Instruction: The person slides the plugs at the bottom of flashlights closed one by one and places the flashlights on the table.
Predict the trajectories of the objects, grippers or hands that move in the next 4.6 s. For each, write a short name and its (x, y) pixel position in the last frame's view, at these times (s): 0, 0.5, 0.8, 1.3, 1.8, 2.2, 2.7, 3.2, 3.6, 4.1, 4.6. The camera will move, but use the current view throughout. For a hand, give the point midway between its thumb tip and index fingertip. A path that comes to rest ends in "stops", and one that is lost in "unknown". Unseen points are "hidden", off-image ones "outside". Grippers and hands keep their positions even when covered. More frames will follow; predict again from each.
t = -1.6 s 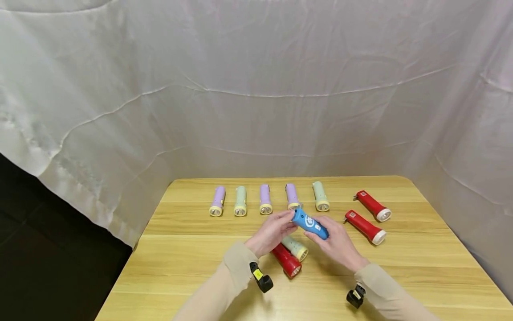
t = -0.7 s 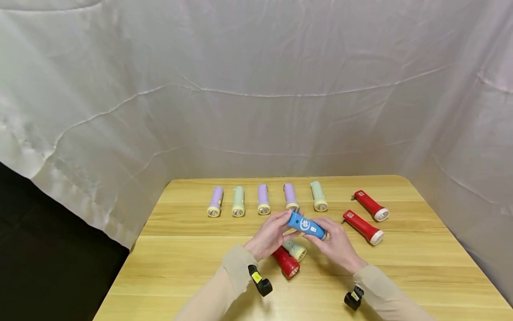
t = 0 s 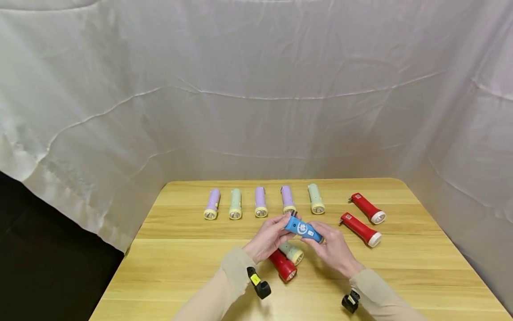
left hand: (296, 216) (295, 215) (294, 215) (293, 215) (292, 216) (292, 217) (293, 213) (292, 217) (292, 216) (288, 217) (280, 227)
right hand: (306, 232) (306, 232) (305, 233) (305, 232) (304, 231) (305, 231) (306, 230) (304, 232) (302, 233) (304, 235) (316, 232)

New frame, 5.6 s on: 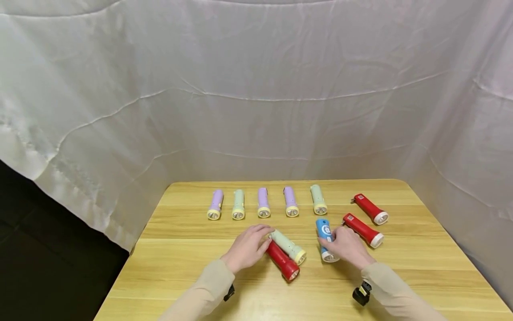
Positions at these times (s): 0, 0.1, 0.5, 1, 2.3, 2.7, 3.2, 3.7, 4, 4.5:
all-red flashlight: (283, 261) (283, 261) (283, 261) (283, 261) (284, 261) (283, 260) (271, 262) (257, 261) (256, 259) (255, 257)
left hand: (274, 235) (275, 235) (274, 237) (274, 239) (298, 255) (290, 262) (281, 264) (268, 253) (262, 250) (257, 254)
right hand: (326, 243) (327, 243) (328, 245) (327, 243) (331, 233) (331, 233) (329, 231) (317, 229) (310, 230) (306, 234)

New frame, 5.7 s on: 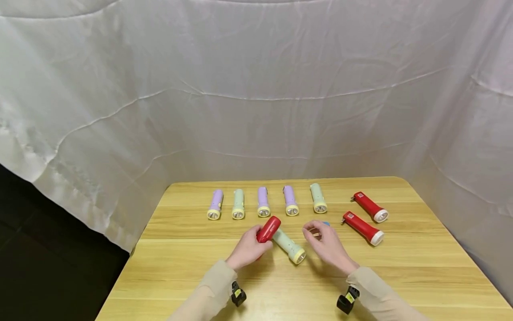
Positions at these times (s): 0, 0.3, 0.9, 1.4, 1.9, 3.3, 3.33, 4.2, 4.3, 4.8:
all-red flashlight: (265, 235) (267, 233) (272, 231) (275, 230) (277, 230) stops
left hand: (271, 239) (274, 237) (277, 232) (278, 230) (278, 228) (280, 227) stops
right hand: (305, 230) (303, 226) (299, 220) (293, 217) (287, 219) (289, 218) (289, 218) (292, 220) (292, 220) (294, 217)

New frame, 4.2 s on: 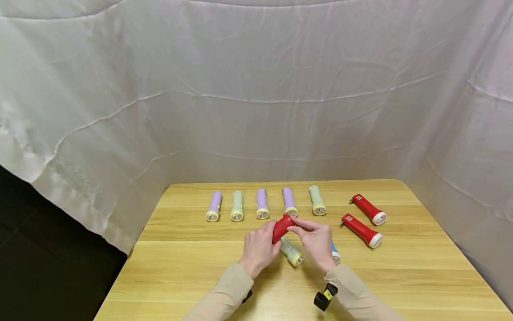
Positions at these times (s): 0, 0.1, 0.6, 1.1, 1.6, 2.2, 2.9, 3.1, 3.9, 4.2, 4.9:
all-red flashlight: (279, 231) (279, 231) (278, 228) (277, 229) (278, 229) (278, 230) (278, 230) (277, 232) (274, 235) (261, 230) (227, 233)
left hand: (280, 230) (280, 230) (281, 228) (281, 227) (281, 226) (281, 226) (281, 227) (281, 229) (278, 234) (270, 230) (234, 231)

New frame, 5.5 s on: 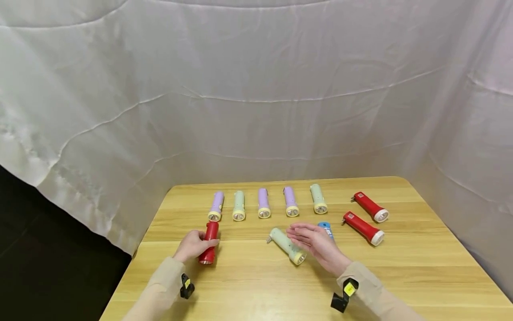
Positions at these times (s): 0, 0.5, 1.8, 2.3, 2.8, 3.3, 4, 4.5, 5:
pale green flashlight: (288, 246) (288, 246) (288, 246) (288, 246) (290, 245) (288, 245) (276, 247) (274, 240) (274, 230)
left hand: (216, 243) (212, 244) (254, 216) (290, 231) (297, 240) (296, 241) (291, 249) (287, 243) (285, 235)
right hand: (294, 226) (294, 228) (316, 224) (327, 226) (327, 227) (326, 228) (320, 230) stops

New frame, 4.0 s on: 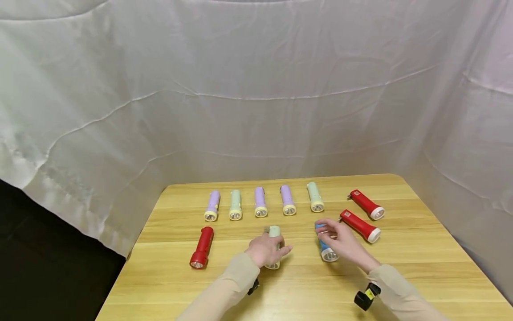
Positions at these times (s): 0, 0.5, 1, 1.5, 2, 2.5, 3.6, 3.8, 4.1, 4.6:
pale green flashlight: (273, 247) (272, 240) (272, 230) (275, 229) stops
left hand: (288, 249) (285, 243) (282, 235) (282, 223) (286, 229) (285, 227) stops
right hand: (318, 229) (317, 231) (317, 231) (315, 228) (310, 220) (295, 220) (285, 217) stops

